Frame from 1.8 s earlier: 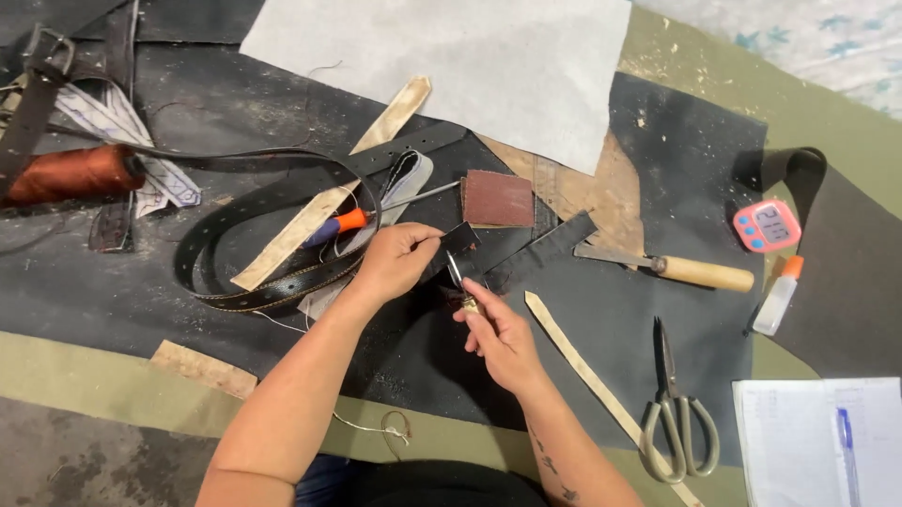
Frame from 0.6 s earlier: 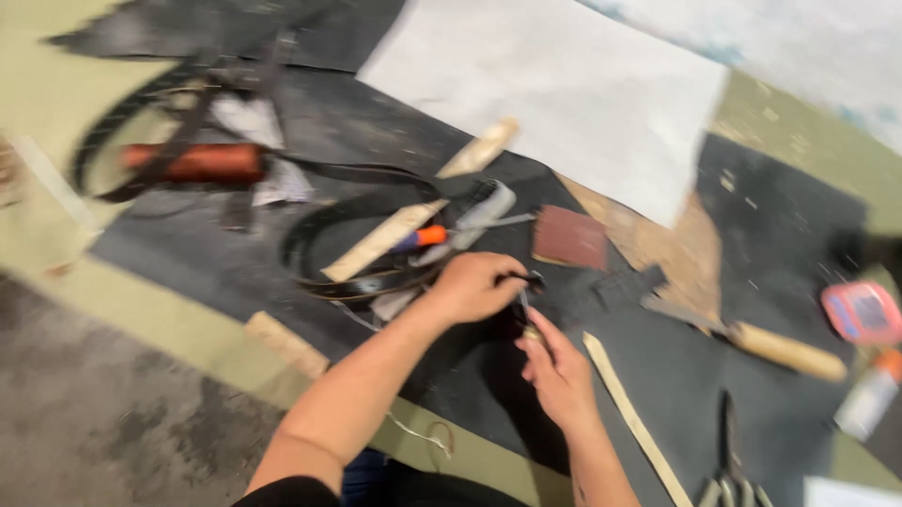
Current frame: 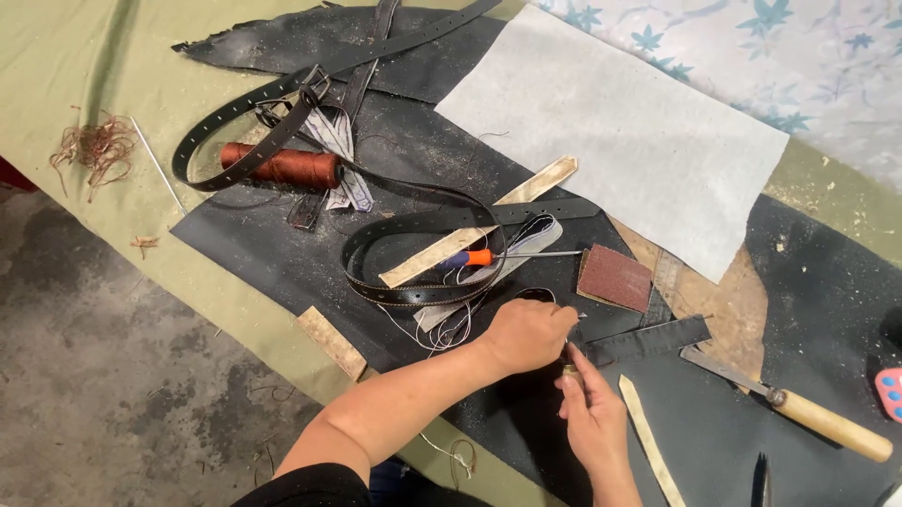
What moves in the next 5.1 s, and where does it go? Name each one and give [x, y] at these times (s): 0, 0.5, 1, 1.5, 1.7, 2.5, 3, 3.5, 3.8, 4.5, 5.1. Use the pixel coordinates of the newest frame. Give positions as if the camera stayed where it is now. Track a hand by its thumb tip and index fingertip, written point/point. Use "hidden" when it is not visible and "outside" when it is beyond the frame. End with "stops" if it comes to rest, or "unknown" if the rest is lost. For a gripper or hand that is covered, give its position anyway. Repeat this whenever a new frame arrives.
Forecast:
left hand: [558, 321]/[555, 328] [570, 320]/[565, 333] [570, 324]/[569, 335] [582, 328]/[581, 317] [575, 310]/[581, 297] [565, 291]/[569, 292] [575, 315]/[579, 325] [571, 338]/[576, 339] [576, 327]/[574, 332] [578, 329]/[574, 333] [577, 334]/[572, 337]
right hand: [568, 378]/[571, 348] [581, 376]/[576, 345] [569, 375]/[568, 343] [574, 378]/[580, 341] [572, 379]/[575, 344] [574, 378]/[570, 349] [575, 375]/[567, 355] [571, 376]/[567, 353] [573, 373]/[561, 371] [561, 375]/[553, 373] [559, 374]/[552, 368]

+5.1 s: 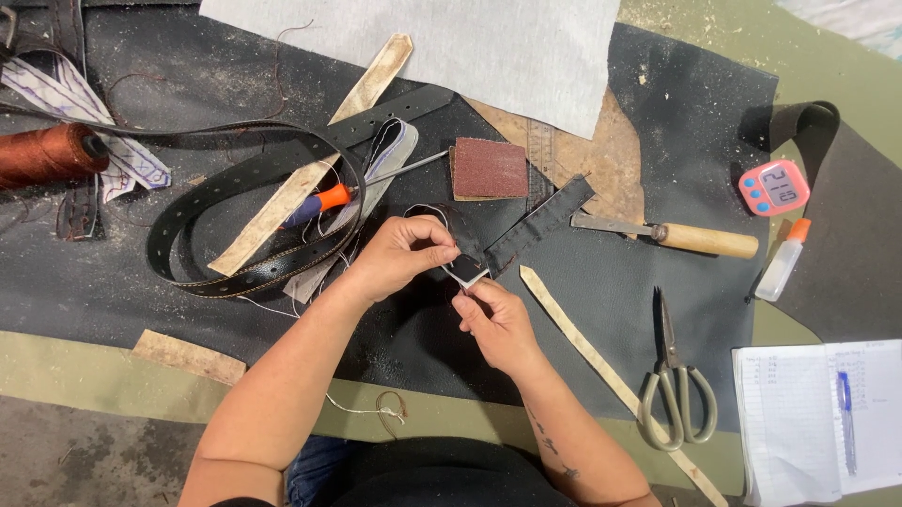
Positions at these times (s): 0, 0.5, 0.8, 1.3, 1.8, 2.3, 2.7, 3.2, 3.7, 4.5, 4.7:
black leather strap: [474, 265] [472, 267] [470, 267] [491, 253] [490, 256] [499, 264] stops
wooden-handled awl: hidden [471, 322] [473, 326] [491, 310] [486, 312] [482, 314] stops
left hand: [460, 251]/[456, 256] [456, 249]/[453, 252] [456, 246]/[454, 249] [472, 258]/[473, 245] [469, 255]/[475, 259] [467, 266]/[470, 274] [467, 275]/[469, 257] [465, 259]/[462, 284] [459, 249]/[455, 276] [470, 272]/[473, 279] [466, 269]/[469, 276]
right hand: [457, 296]/[449, 291] [463, 300]/[452, 288] [460, 305]/[448, 300] [489, 287]/[472, 260] [484, 294]/[474, 268] [477, 314]/[470, 283] stops

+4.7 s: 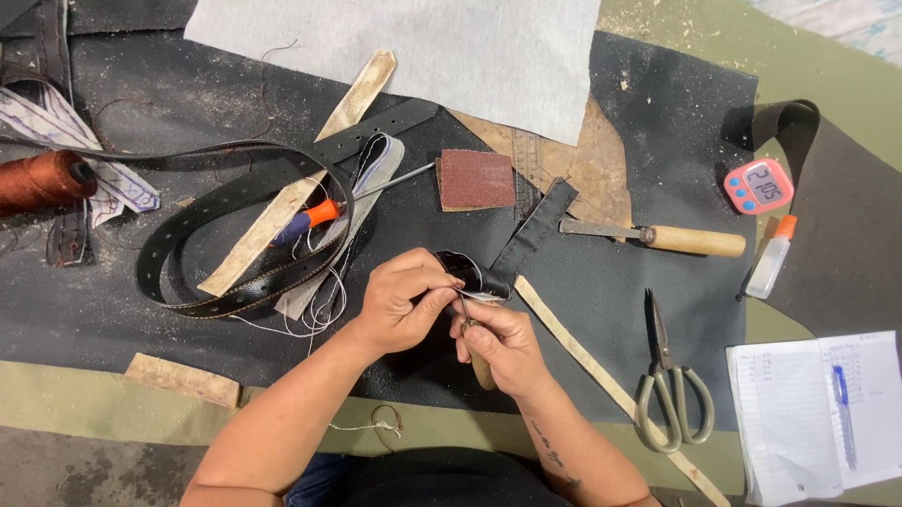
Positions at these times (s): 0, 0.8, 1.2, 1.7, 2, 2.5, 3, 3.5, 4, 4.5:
wooden-handled awl: [472, 330] [470, 334] [472, 336] [473, 339] [473, 335] [468, 340] [473, 344] [476, 342] [468, 340] [474, 304]
left hand: [453, 283]/[457, 289] [449, 281]/[469, 281] [455, 290]/[460, 295] [450, 273]/[455, 271] [470, 305]/[468, 277] [454, 289]/[472, 282] [446, 276]/[452, 291] [461, 305]/[461, 297] [449, 282]/[451, 289] [442, 253]/[441, 267]
right hand: [469, 330]/[457, 299] [469, 333]/[451, 307] [474, 335]/[453, 315] [474, 335]/[454, 317] [474, 333]/[458, 310] [467, 342]/[452, 322] [474, 346]/[454, 327] [479, 344]/[461, 323] [471, 339]/[451, 320] [457, 305]/[464, 280]

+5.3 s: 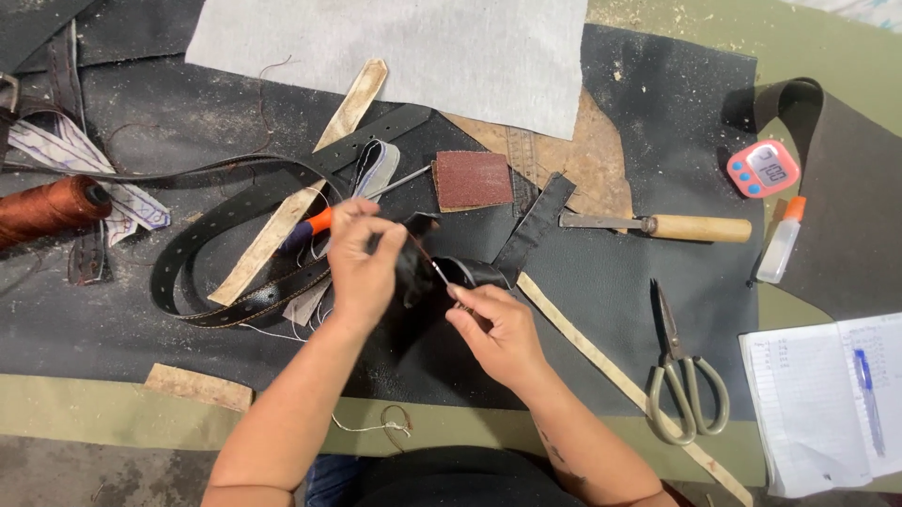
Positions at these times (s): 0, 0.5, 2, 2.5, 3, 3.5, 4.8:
black leather strap: [481, 275] [481, 273] [485, 279] [462, 272] [454, 273] [484, 243] [464, 273]
wooden-handled awl: [459, 301] [479, 302] [542, 311] [513, 298] [487, 286] [464, 275] [549, 293]
length of reddish-brown thread: [420, 249] [443, 252] [502, 270] [532, 281] [560, 291] [587, 301] [587, 301]
left hand: [412, 234]/[409, 245] [426, 236]/[428, 242] [439, 249]/[442, 245] [369, 206]/[370, 204] [391, 214]/[391, 209] [414, 231]/[414, 231] [414, 232]/[416, 223]
right hand: [450, 312]/[452, 288] [468, 304]/[460, 287] [540, 304]/[528, 293] unknown

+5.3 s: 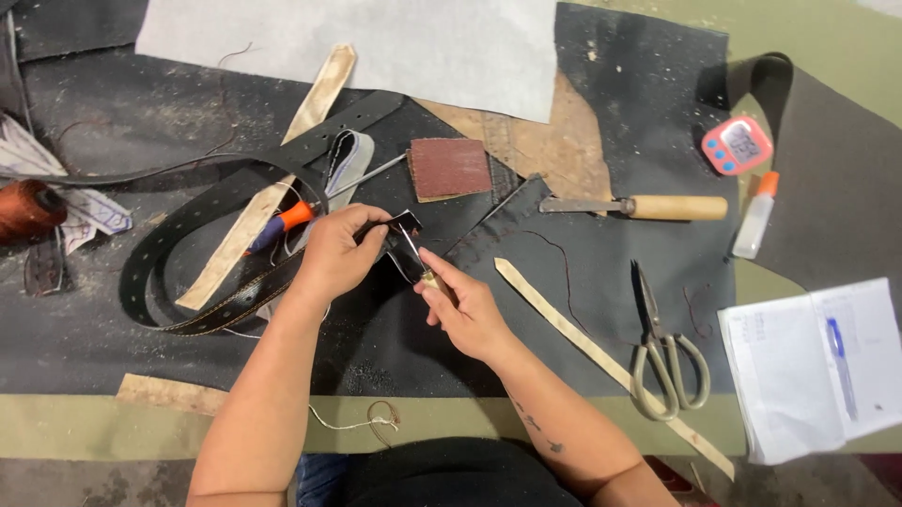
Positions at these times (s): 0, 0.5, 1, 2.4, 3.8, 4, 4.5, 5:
left hand: [381, 226]/[391, 216] [384, 231]/[396, 217] [384, 230]/[396, 225] [386, 226]/[397, 223] [406, 238]/[407, 246] stops

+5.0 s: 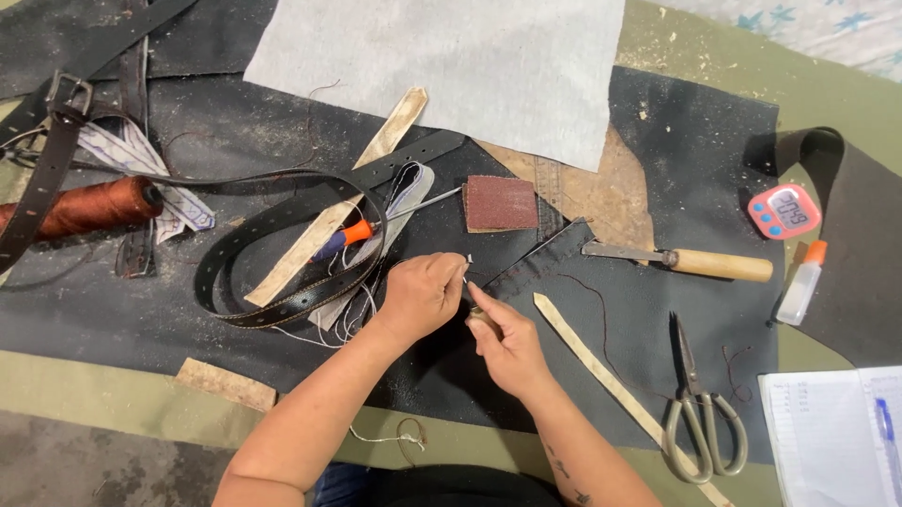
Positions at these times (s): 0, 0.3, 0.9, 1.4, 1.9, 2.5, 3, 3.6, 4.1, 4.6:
black leather strap: [483, 286] [480, 284] [484, 284] [486, 280] [486, 283] [493, 281] [486, 291] [491, 290] [477, 289] [483, 308]
wooden-handled awl: [478, 314] [483, 319] [488, 316] [480, 312] [478, 312] [488, 309] [471, 313] [471, 307] [498, 314] [512, 302]
length of reddish-brown thread: [605, 324] [605, 324] [605, 324] [605, 324] [605, 324] [605, 324] [605, 324] [605, 324] [595, 347] [596, 347]
left hand: [456, 264]/[458, 272] [455, 265]/[459, 272] [459, 265]/[460, 273] [459, 268]/[464, 273] [460, 264]/[464, 263] [465, 276]/[465, 262] [446, 250]/[453, 247] [442, 246]/[446, 246] [430, 241]/[429, 238] [459, 273]/[470, 257]
right hand: [475, 323]/[471, 287] [491, 320]/[471, 287] [498, 318]/[476, 285] [480, 323]/[474, 288] [474, 320]/[473, 286] [476, 314]/[483, 292] [473, 314]/[455, 298] [473, 319]/[462, 294] [471, 330]/[483, 299] [492, 311]/[500, 288]

